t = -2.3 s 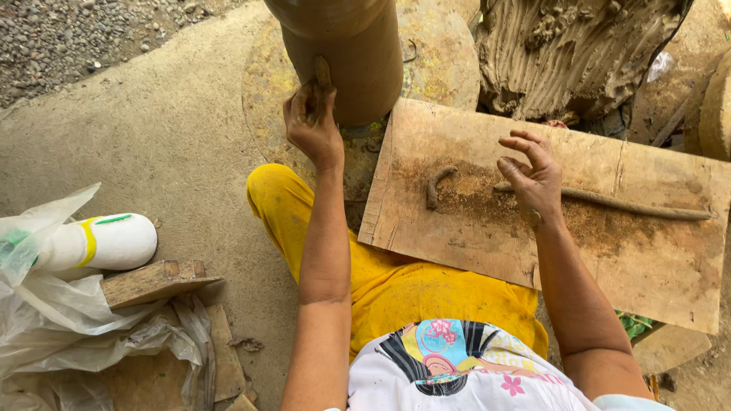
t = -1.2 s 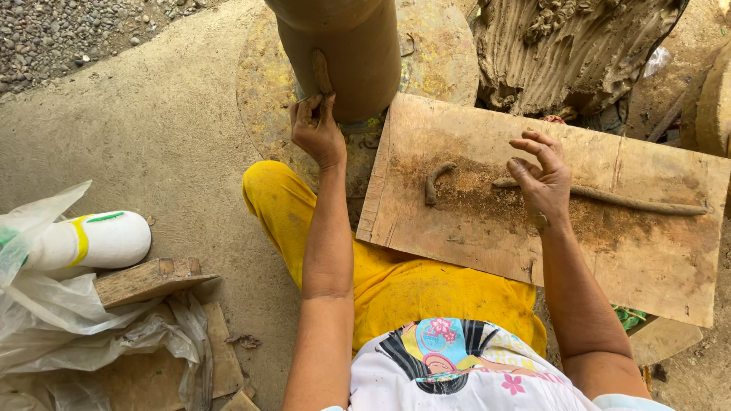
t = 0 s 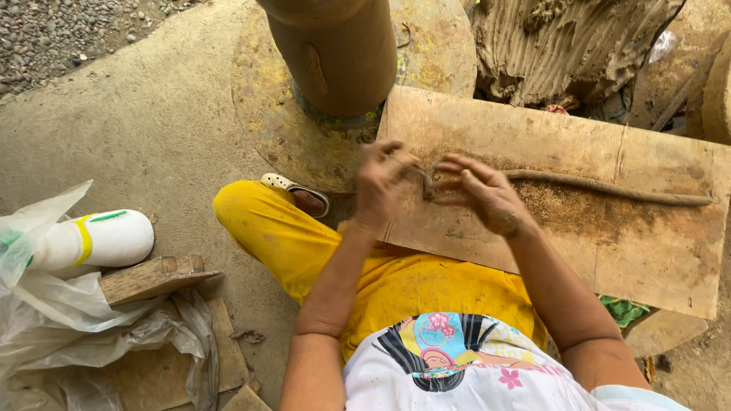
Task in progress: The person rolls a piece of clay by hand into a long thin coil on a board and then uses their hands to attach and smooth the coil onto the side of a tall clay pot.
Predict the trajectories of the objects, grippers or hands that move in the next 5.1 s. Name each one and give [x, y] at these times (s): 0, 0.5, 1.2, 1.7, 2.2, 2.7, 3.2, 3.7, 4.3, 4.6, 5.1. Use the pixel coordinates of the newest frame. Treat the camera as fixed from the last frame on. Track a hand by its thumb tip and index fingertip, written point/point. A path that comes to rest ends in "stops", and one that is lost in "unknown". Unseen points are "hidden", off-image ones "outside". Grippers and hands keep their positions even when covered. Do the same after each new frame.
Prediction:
tall clay pot: [333, 43] [333, 43] [333, 43] [333, 43] [333, 43] [333, 43] [333, 43] [333, 43] [333, 43] [324, 29] [321, 24]
short clay strip: [427, 183] [427, 183] [427, 183] [427, 183] [427, 183] [427, 183] [427, 183] [434, 183] [443, 186] stops
left hand: [420, 166]/[412, 160] [386, 125]/[313, 117] [389, 92]/[323, 94] [368, 96]/[296, 95] [386, 66]/[303, 50] [367, 108]/[315, 85] [440, 204]/[427, 166] [422, 188]/[398, 157] [331, 160]/[294, 174] [307, 147]/[269, 153] [275, 154]/[251, 167]
right hand: [465, 175]/[449, 162] [468, 170]/[464, 161] [489, 167]/[487, 157] [492, 166]/[489, 157] [495, 165]/[494, 156] [511, 159]/[510, 149] [493, 172]/[488, 166] [440, 183]/[438, 169] [456, 180]/[449, 167] stops

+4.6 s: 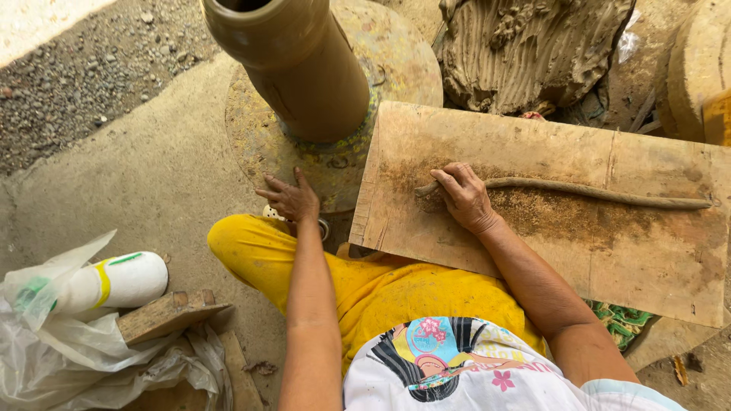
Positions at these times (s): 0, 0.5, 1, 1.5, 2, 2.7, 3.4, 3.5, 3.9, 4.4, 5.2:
short clay strip: [431, 187] [430, 186] [431, 184] [431, 166] [422, 176] [398, 157] [378, 153] [374, 144] [350, 63] stops
left hand: [296, 166]/[261, 175] [267, 176]/[246, 190] [267, 179]/[255, 197] [311, 165]/[307, 167] [370, 209]/[354, 190] [390, 171]/[381, 146] [380, 150]/[372, 134] [362, 140]/[351, 117] [327, 170]/[305, 160] [331, 175]/[310, 165] [331, 175]/[311, 167]
right hand: [439, 184]/[434, 169] [437, 182]/[433, 168] [438, 179]/[434, 165] [431, 171]/[432, 160] [427, 179]/[429, 164] [405, 166]/[400, 162] [383, 165]/[379, 146] [376, 149]/[372, 141] [350, 64]/[348, 52] [342, 51]/[343, 41] [338, 39]/[347, 47]

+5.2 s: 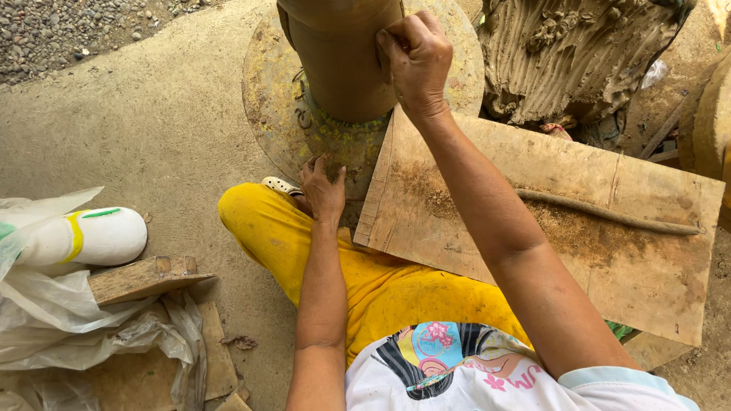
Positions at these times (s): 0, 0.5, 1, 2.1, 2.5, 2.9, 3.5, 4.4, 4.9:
right hand: [382, 32]/[391, 42] [382, 38]/[391, 42] [382, 54]/[391, 55] [383, 68]/[393, 68] [382, 71]/[393, 73] [383, 75]/[392, 75] [382, 80]/[392, 77] [392, 122]/[398, 124] [371, 129]/[397, 82]

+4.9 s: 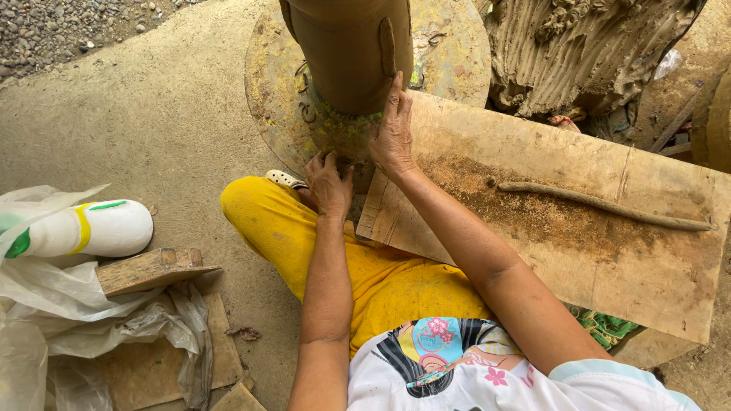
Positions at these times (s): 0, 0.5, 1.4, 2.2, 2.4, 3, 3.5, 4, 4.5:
tall clay pot: [348, 43] [348, 43] [358, 45] [364, 23] stops
left hand: [352, 168]/[333, 152] [350, 167]/[332, 151] [351, 172]/[334, 153] [390, 152]/[349, 120] [408, 139]/[359, 93] [411, 136]/[365, 90] [408, 134]/[368, 85] [408, 130]/[376, 78] [408, 123]/[379, 72]
right hand: [375, 123]/[403, 75] [380, 124]/[383, 124] [387, 99]/[418, 69] [406, 96]/[402, 72] [406, 105]/[398, 74] [408, 110]/[402, 74] [405, 110]/[402, 72] [402, 113]/[398, 72] [400, 115]/[399, 71]

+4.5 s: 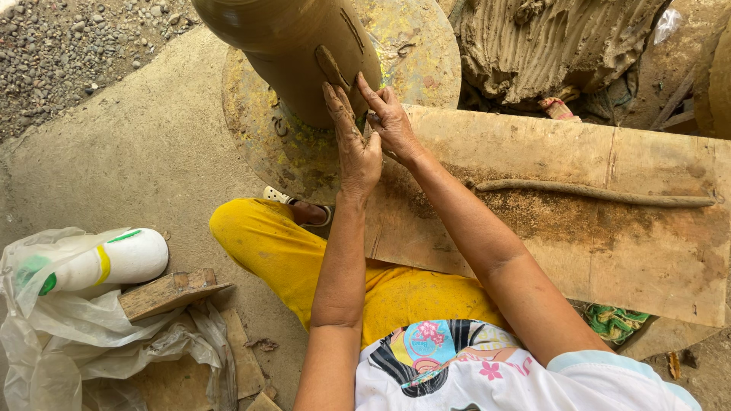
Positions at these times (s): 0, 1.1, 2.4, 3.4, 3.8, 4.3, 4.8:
long clay coil: [595, 193] [595, 193] [595, 193] [595, 193] [602, 189] [586, 189] [618, 197]
rectangular plywood board: [548, 212] [548, 212] [548, 212] [559, 204] stops
left hand: [372, 130]/[328, 87] [341, 156]/[293, 130] [324, 164]/[286, 152] [390, 197]/[354, 158] [386, 228]/[366, 195] [461, 185]/[477, 175] [501, 196]/[511, 190]
right hand: [370, 119]/[358, 77] [370, 131]/[354, 87] [379, 155]/[377, 148] [525, 154]/[529, 126] [511, 188]/[499, 176] [658, 201]/[651, 171] [712, 213]/[722, 197]

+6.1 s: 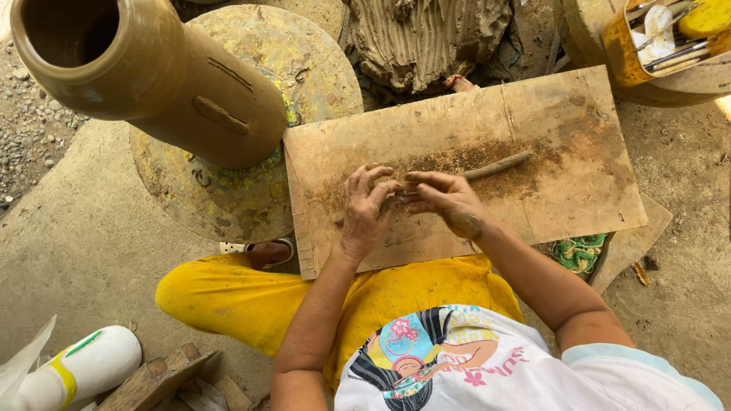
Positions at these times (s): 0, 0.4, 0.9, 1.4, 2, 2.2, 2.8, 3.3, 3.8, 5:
long clay coil: [440, 183] [433, 178] [426, 178] [425, 175] [428, 173] [427, 177] [430, 183] [434, 163] [424, 158] [425, 160]
left hand: [399, 197]/[396, 184] [371, 206]/[358, 183] [370, 245]/[341, 210] [401, 225]/[361, 183] [393, 227]/[359, 184] [384, 245]/[352, 198] [381, 253]/[350, 206] [370, 216]/[342, 175] [367, 207]/[336, 166] [369, 207]/[339, 166]
right hand: [423, 191]/[412, 178] [499, 149]/[508, 135] [421, 218]/[433, 168] [414, 198]/[427, 152] [420, 199]/[432, 154] [451, 209]/[462, 163] [477, 199]/[490, 159] [481, 156]/[502, 116] [488, 140]/[510, 102] [476, 149]/[495, 109]

